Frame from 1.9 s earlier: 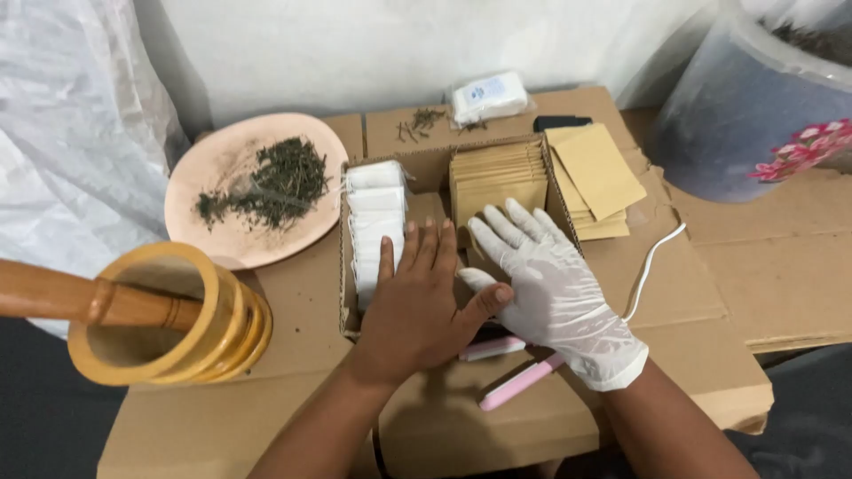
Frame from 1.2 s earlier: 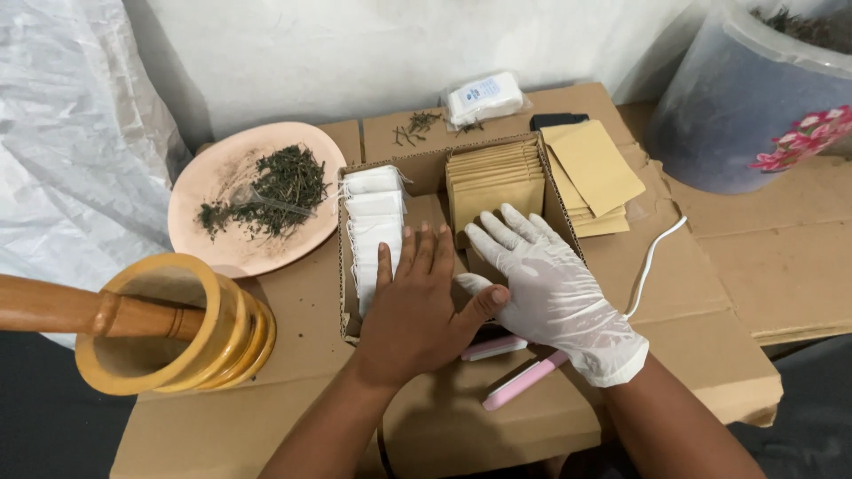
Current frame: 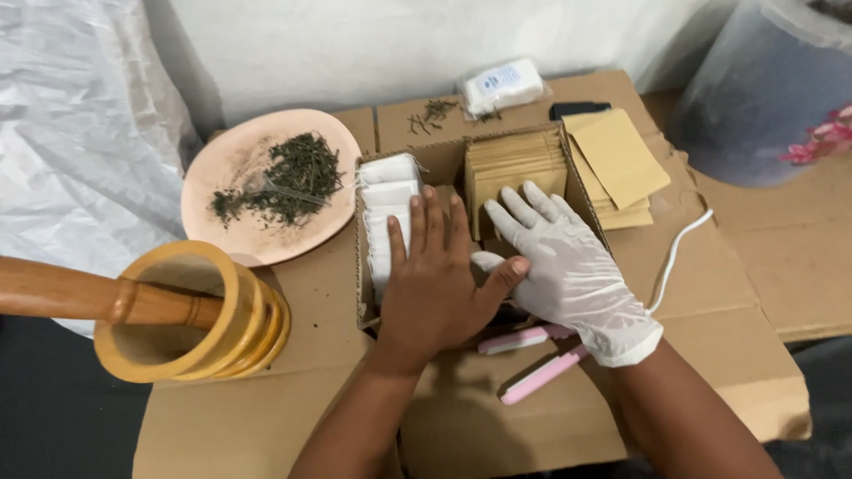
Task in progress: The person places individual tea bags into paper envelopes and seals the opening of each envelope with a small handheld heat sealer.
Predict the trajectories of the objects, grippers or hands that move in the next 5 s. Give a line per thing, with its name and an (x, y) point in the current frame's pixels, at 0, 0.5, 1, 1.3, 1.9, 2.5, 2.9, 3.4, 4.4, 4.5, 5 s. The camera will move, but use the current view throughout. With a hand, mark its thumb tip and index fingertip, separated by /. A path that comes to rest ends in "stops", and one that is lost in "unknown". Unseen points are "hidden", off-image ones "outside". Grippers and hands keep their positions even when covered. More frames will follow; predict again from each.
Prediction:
white drawstring tea bag: hidden hidden hidden hidden hidden (379, 269) (385, 257) (408, 261) (430, 240) (429, 239) (437, 236)
left hand: (522, 270)/(456, 197) (526, 281)/(454, 203) (523, 272)/(457, 204) (522, 282)/(456, 209) (455, 274)/(422, 227) (374, 284)/(361, 248) (382, 260)/(384, 240) (403, 276)/(394, 241) (440, 249)/(436, 221) (439, 249)/(436, 220) (436, 247)/(431, 234)
right hand: (482, 259)/(491, 202) (482, 268)/(492, 206) (480, 267)/(491, 204) (481, 267)/(490, 204) (481, 251)/(475, 217) (405, 261)/(384, 236) (424, 276)/(424, 260) (439, 252)/(411, 231) (458, 219)/(424, 198) (457, 222)/(420, 194) (468, 221)/(428, 201)

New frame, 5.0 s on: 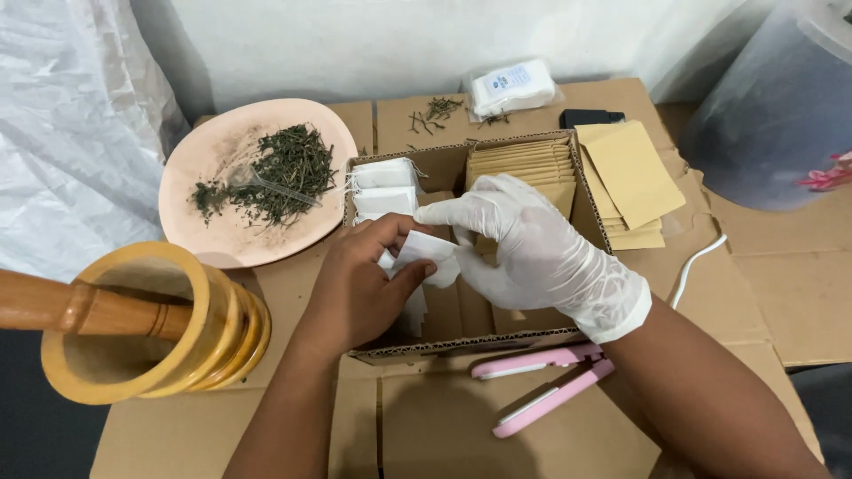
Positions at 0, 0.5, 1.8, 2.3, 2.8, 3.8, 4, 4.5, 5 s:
white drawstring tea bag: (430, 257) (434, 255) (431, 242) (434, 241) (454, 262) (466, 283) (466, 286) (455, 288) (460, 272)
pink handheld heat sealer: (550, 378) (550, 378) (550, 378) (550, 378) (550, 378) (557, 401) (585, 412) (547, 198) (531, 207)
left hand: (429, 265)/(424, 250) (431, 264)/(429, 232) (432, 261)/(404, 259) (431, 257)/(425, 238) (439, 261)/(431, 265) (443, 282)/(421, 296) (442, 282)/(435, 288) (434, 283)/(425, 280) (441, 274)/(422, 279)
right hand: (465, 240)/(422, 219) (465, 229)/(430, 194) (451, 218)/(431, 182) (457, 222)/(432, 186) (509, 254)/(479, 199) (543, 427)/(565, 401) (586, 441)/(615, 429) (537, 240)/(521, 156) (529, 239)/(555, 175)

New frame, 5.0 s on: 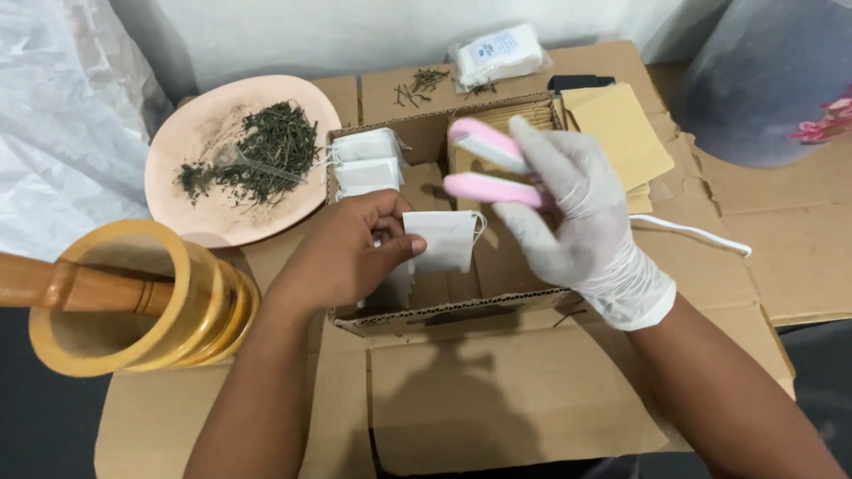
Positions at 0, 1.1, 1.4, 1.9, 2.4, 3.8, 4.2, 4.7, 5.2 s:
white drawstring tea bag: (439, 239) (443, 226) (446, 216) (450, 223) (452, 247) hidden hidden hidden hidden
pink handheld heat sealer: (506, 169) (498, 194) (476, 191) (474, 212) (468, 220) (469, 225) (471, 226) (468, 221) (467, 219)
left hand: (422, 243)/(403, 248) (425, 227)/(421, 225) (422, 219)/(416, 215) (420, 231)/(422, 229) (418, 240)/(421, 233) (424, 244)/(425, 225) (438, 261)/(429, 224) (448, 249)/(444, 225) (447, 244)/(437, 229)
right hand: (505, 201)/(525, 132) (489, 241)/(472, 154) (478, 222)/(477, 149) (480, 236)/(475, 171) (480, 234)/(470, 185) (488, 230)/(471, 195) (493, 227)/(473, 198) (478, 228)/(477, 181) (470, 235)/(481, 190)

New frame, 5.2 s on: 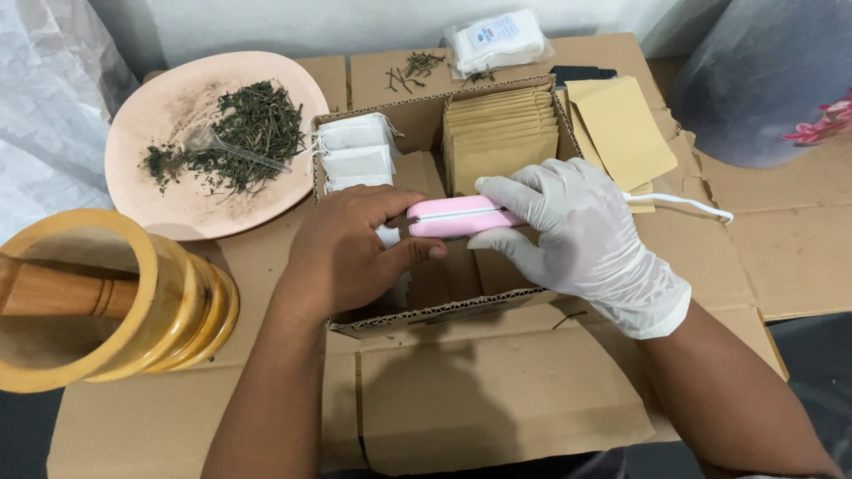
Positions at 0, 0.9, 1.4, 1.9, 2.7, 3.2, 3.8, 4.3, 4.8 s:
left hand: (448, 242)/(437, 225) (437, 248)/(420, 234) (418, 242)/(412, 244) (417, 241)/(411, 241) (422, 238)/(416, 233) (423, 235)/(412, 229) (426, 234)/(411, 230) (425, 234)/(413, 231) (423, 243)/(411, 241)

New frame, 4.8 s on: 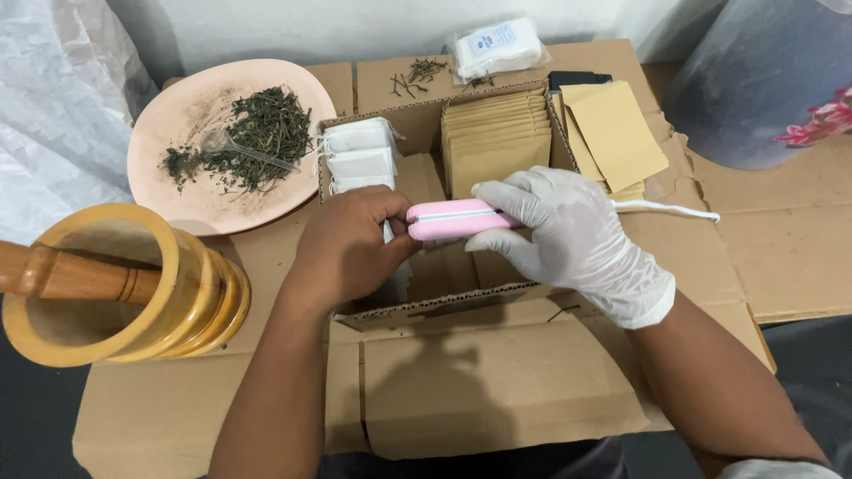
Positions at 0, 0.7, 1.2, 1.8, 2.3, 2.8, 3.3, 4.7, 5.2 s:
pink handheld heat sealer: (467, 218) (459, 260) (470, 267) (474, 222) (467, 223) stops
open cardboard box: (453, 206) (446, 225) (458, 227) stops
left hand: (422, 237)/(412, 235) (414, 275)/(415, 267) (421, 283)/(431, 274) (431, 256)/(428, 223) (427, 242)/(433, 231) (424, 244)/(437, 232) stops
right hand: (473, 241)/(480, 194) (467, 288)/(472, 245) (479, 296)/(467, 250) (480, 247)/(485, 197) (472, 246)/(483, 197) stops

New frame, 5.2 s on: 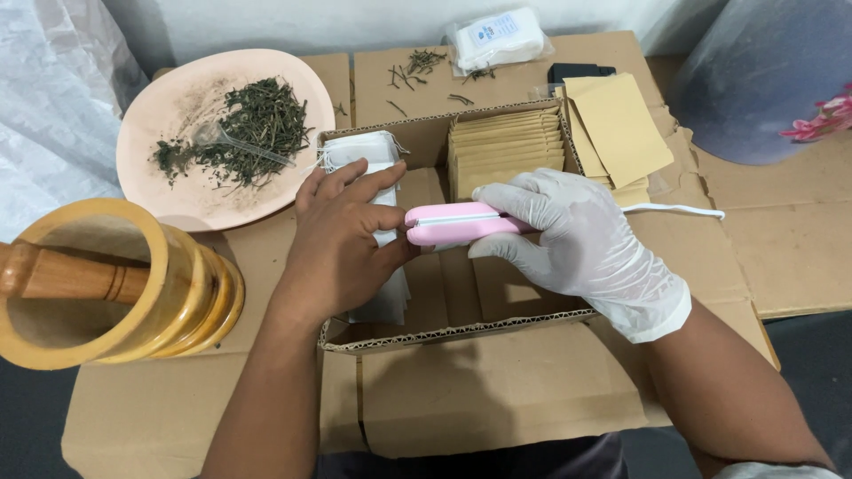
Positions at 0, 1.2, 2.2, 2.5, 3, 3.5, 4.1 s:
white drawstring tea bag: (449, 247) (446, 229) (438, 175) (477, 193) (456, 209) (464, 215) (462, 219)
pink handheld heat sealer: (467, 224) (600, 236) (549, 343) (547, 338) stops
left hand: (418, 243)/(431, 231) (430, 239)/(422, 243) (420, 183)/(415, 186) (456, 204)/(445, 215) (440, 216)/(433, 220) (446, 222)/(426, 227) (446, 225)/(430, 230)
right hand: (472, 247)/(480, 196) (597, 286)/(586, 193) (537, 377)/(529, 303) (535, 391)/(530, 308) (540, 285)/(527, 272) (533, 283)/(527, 274) (529, 284)/(525, 279)

